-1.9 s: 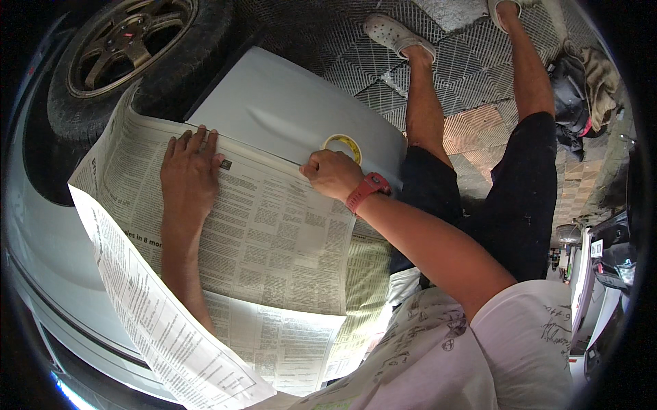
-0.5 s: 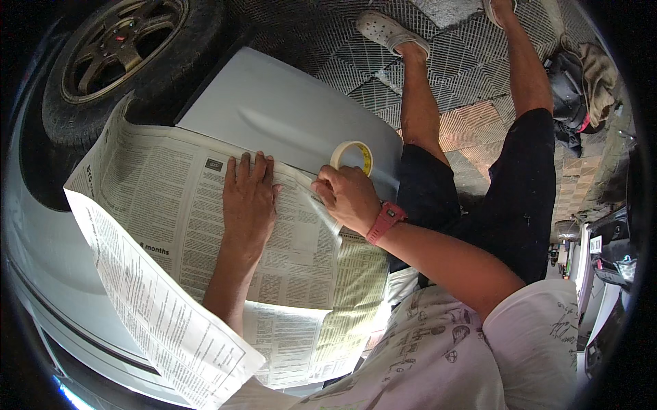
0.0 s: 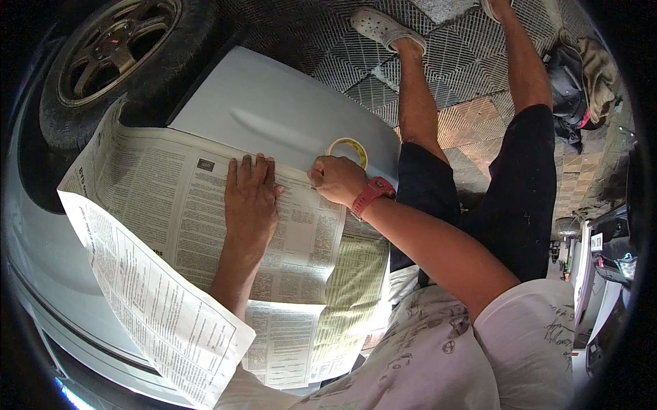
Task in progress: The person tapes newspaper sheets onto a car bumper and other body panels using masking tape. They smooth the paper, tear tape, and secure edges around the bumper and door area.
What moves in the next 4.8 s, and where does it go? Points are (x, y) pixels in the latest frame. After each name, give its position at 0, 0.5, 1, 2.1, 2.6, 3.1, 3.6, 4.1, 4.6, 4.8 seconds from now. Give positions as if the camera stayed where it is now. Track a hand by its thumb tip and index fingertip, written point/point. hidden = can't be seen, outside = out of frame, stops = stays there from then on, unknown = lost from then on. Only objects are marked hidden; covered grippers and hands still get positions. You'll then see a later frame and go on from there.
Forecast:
masking tape roll: (347, 154) (349, 150) (412, 106) (398, 175) hidden hidden hidden (374, 152) (359, 141) (360, 138)
black-and-white newspaper sheet: (200, 256) (205, 262) (203, 260) (220, 269) stops
long masking tape strip: hidden hidden hidden (351, 240) (333, 239) (330, 239) (333, 232) stops
left hand: (282, 185)/(268, 159) (308, 195)/(296, 166) (358, 223)/(352, 195) (317, 261)/(309, 269) (325, 277)/(319, 283) (331, 279)/(317, 275) (329, 273)/(334, 252) unknown
right hand: (311, 174)/(318, 179) (313, 175)/(324, 178) (369, 124)/(374, 121) (388, 194)/(385, 183) (346, 184)/(346, 176) (342, 186)/(342, 174) (356, 161)/(352, 152) (349, 183)/(354, 175) (341, 184)/(345, 173) (336, 180)/(343, 161)

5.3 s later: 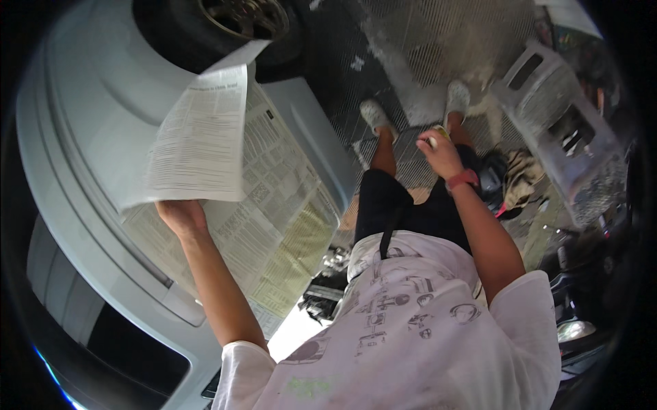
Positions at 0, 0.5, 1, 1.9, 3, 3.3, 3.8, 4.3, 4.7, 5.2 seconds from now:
masking tape roll: (438, 134) (425, 62) (302, 35) (101, 73) (95, 31) (79, 67) (85, 31) outside (158, 139) (229, 199)
black-and-white newspaper sheet: (226, 179) (211, 167) (180, 146) (156, 147) (184, 130) (193, 129) (205, 120) (207, 127) (202, 143) (207, 150)
short masking tape piece: hidden hidden hidden hidden (94, 68) (81, 101) stops
left hand: (151, 186)/(160, 166) (122, 198)/(130, 178) (127, 193)/(132, 180) (97, 85)/(100, 87) (97, 82)/(102, 86) (102, 82)/(108, 85) (129, 112)/(130, 124) (195, 218)/(207, 252) (208, 260)/(216, 276) (218, 244)/(226, 242)
right hand: (417, 142)/(421, 137) (398, 83)/(396, 67) (156, 99)/(150, 81) (92, 81)/(99, 80) (107, 59)/(110, 51) (92, 98)/(92, 86) (95, 65)/(96, 51) outside/(171, 5) (160, 136)/(152, 146) (221, 211)/(233, 200)

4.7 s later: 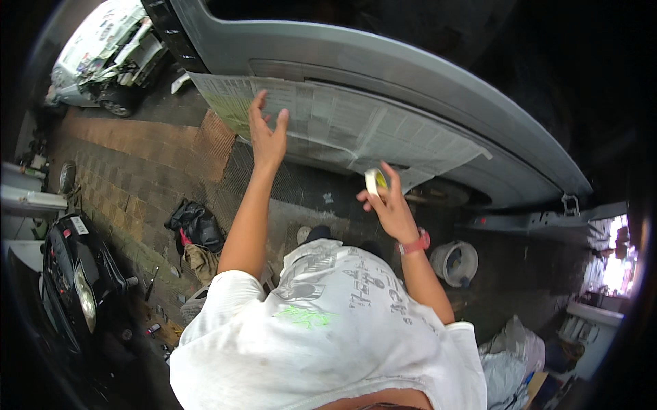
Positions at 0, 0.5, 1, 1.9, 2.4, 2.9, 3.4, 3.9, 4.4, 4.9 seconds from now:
masking tape roll: (376, 183) (310, 191) (322, 178) (334, 191) (330, 188) (314, 204) (335, 150) (281, 69) hidden hidden
short masking tape piece: hidden (293, 172) (250, 100) (242, 78) stops
long masking tape strip: hidden hidden hidden hidden hidden hidden (295, 159) (273, 118) (277, 112) (266, 118)
left hand: (290, 115)/(273, 96) (294, 161)/(291, 161) (259, 98)/(249, 98) (254, 76)/(237, 80) (295, 96)/(269, 89) (317, 186)/(313, 190) (264, 159)/(266, 163) (277, 136)/(281, 137) (282, 129)/(285, 132) (279, 104)/(283, 124)
right hand: (371, 195)/(383, 165) (309, 184)/(309, 179) (314, 188)/(316, 187) (331, 196)/(332, 196) (327, 191)/(329, 176) (307, 201)/(313, 177) (330, 151)/(331, 144) (256, 91)/(260, 90) (257, 83)/(260, 83) (258, 84)/(263, 82)

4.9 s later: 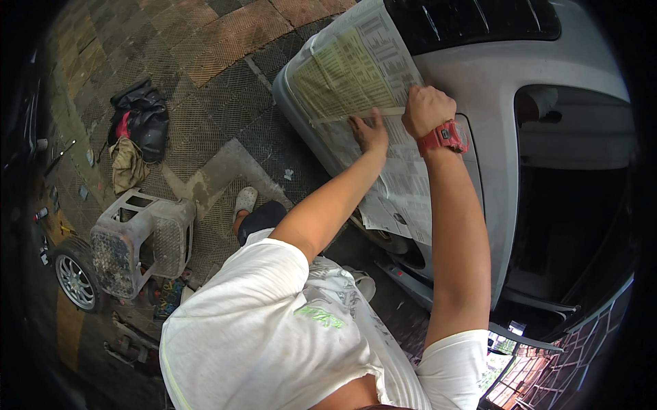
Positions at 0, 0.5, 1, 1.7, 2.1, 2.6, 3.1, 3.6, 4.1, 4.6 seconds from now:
masking tape roll: hidden hidden (424, 237) hidden hidden hidden hidden (370, 284) (387, 288) (392, 261)
long masking tape strip: (364, 113) (363, 118) (383, 112) (383, 112) (383, 112) (383, 112) (383, 112) hidden hidden hidden
short masking tape piece: hidden hidden hidden hidden hidden hidden hidden hidden (379, 265) (388, 247)
left hand: (377, 108)/(350, 115) (401, 104)/(358, 114) (416, 129)/(384, 109) (302, 121)/(303, 125) (307, 115)/(304, 119) (328, 108)/(330, 115) (331, 104)/(329, 109) (362, 275)/(362, 270) (381, 264)/(377, 261) (335, 271)/(328, 250)
right hand: (415, 102)/(416, 103) (421, 109)/(428, 118) (426, 232)/(424, 236) (322, 352)/(325, 355) (319, 350)/(320, 353) (331, 340)/(332, 342) (343, 306)/(342, 306) (367, 291)/(380, 270) (382, 289)/(387, 280) (388, 249)/(385, 250)

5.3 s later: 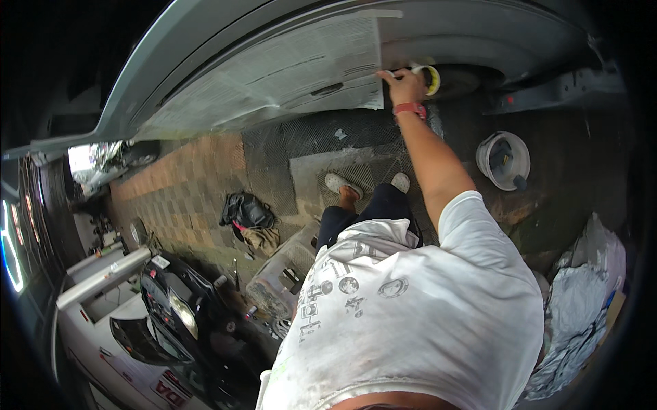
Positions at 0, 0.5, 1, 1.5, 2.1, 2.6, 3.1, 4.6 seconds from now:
masking tape roll: (426, 80) hidden hidden hidden (190, 141) (185, 118) hidden (146, 171)
folded white newspaper: hidden hidden hidden hidden hidden (106, 115) (106, 115) (118, 101)
left hand: (309, 288)/(303, 287) (300, 267)/(296, 266) (296, 249)/(299, 249) (186, 246)/(177, 228) (129, 217)/(122, 198) (111, 195)/(106, 180) (109, 164)/(107, 157) (132, 104)/(128, 100)
right hand: (379, 74)/(397, 77) (387, 69)/(391, 72) (416, 95)/(416, 96) (302, 146)/(309, 149) (188, 156)/(194, 151) (182, 132)/(189, 127) (173, 140)/(179, 139) (144, 164)/(148, 168)

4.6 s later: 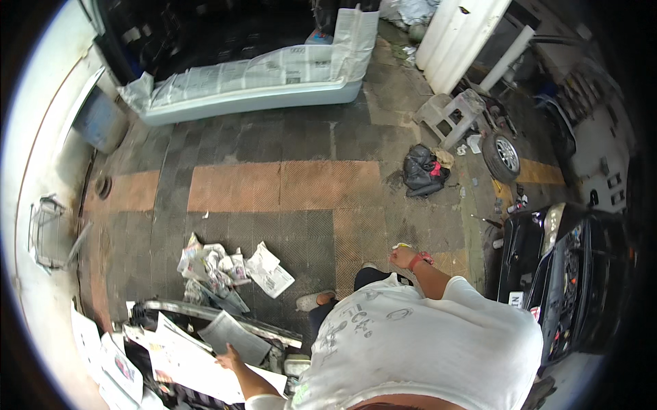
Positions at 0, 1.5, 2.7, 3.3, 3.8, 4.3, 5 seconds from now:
masking tape roll: (402, 249) (360, 247) (314, 261) (415, 245) hidden hidden hidden
folded white newspaper: (200, 364) (244, 409) (239, 401) (239, 401) hidden hidden hidden
newspaper sheet with color photos: hidden (172, 353) (158, 355) (365, 251) (451, 211) (423, 143) (405, 120)
left hand: (226, 339)/(211, 354) outside (144, 358)/(128, 357) (365, 252)/(347, 230) (459, 219)/(446, 214) (407, 122)/(403, 128) (423, 95)/(416, 100)
right hand: (389, 261)/(394, 260) (358, 259)/(357, 251) (306, 290)/(302, 269) (405, 265)/(401, 254) (469, 205)/(459, 204) (460, 155)/(456, 158) (407, 119)/(392, 127)

